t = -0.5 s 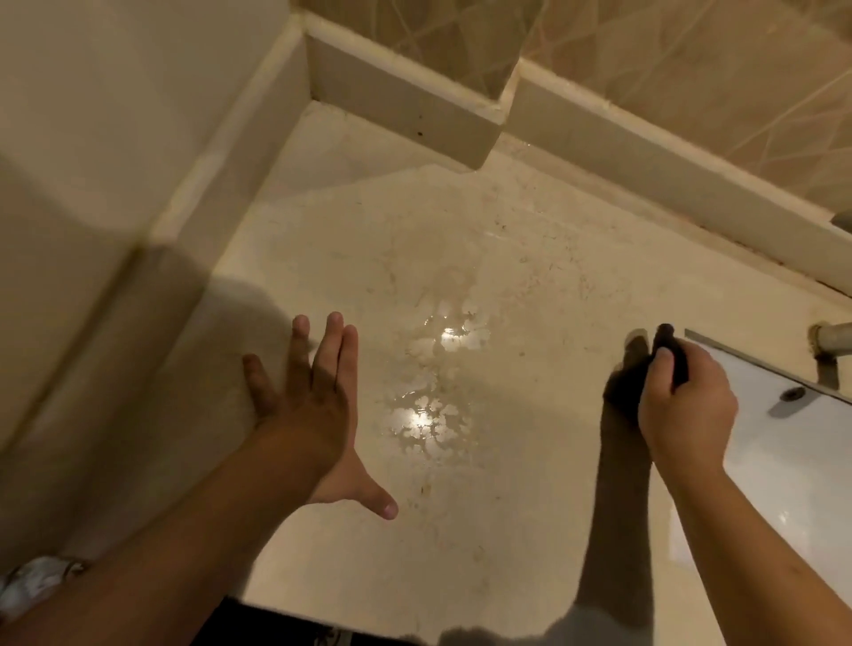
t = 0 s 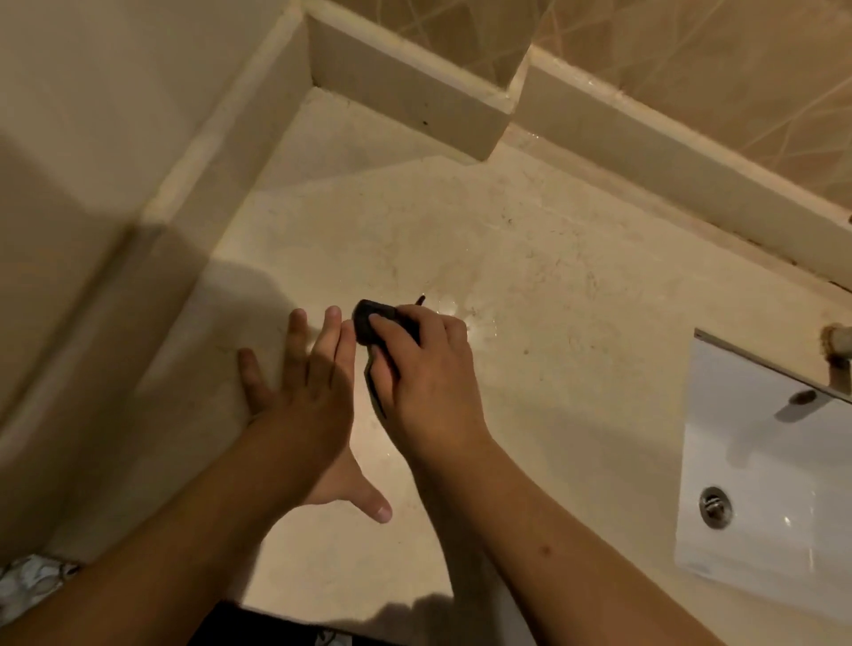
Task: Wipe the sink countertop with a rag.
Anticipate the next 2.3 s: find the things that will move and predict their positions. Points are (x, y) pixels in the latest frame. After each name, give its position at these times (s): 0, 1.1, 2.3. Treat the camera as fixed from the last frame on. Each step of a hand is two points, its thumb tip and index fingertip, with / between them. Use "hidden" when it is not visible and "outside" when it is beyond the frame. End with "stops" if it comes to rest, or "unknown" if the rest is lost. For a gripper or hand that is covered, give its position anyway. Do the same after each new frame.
dark folded rag: (385, 336) (454, 422) (581, 498)
left hand: (407, 520)/(338, 320) (447, 553)/(361, 373) outside/(423, 456)
right hand: (381, 348)/(379, 318) (455, 447)/(454, 412) (586, 525)/(581, 490)

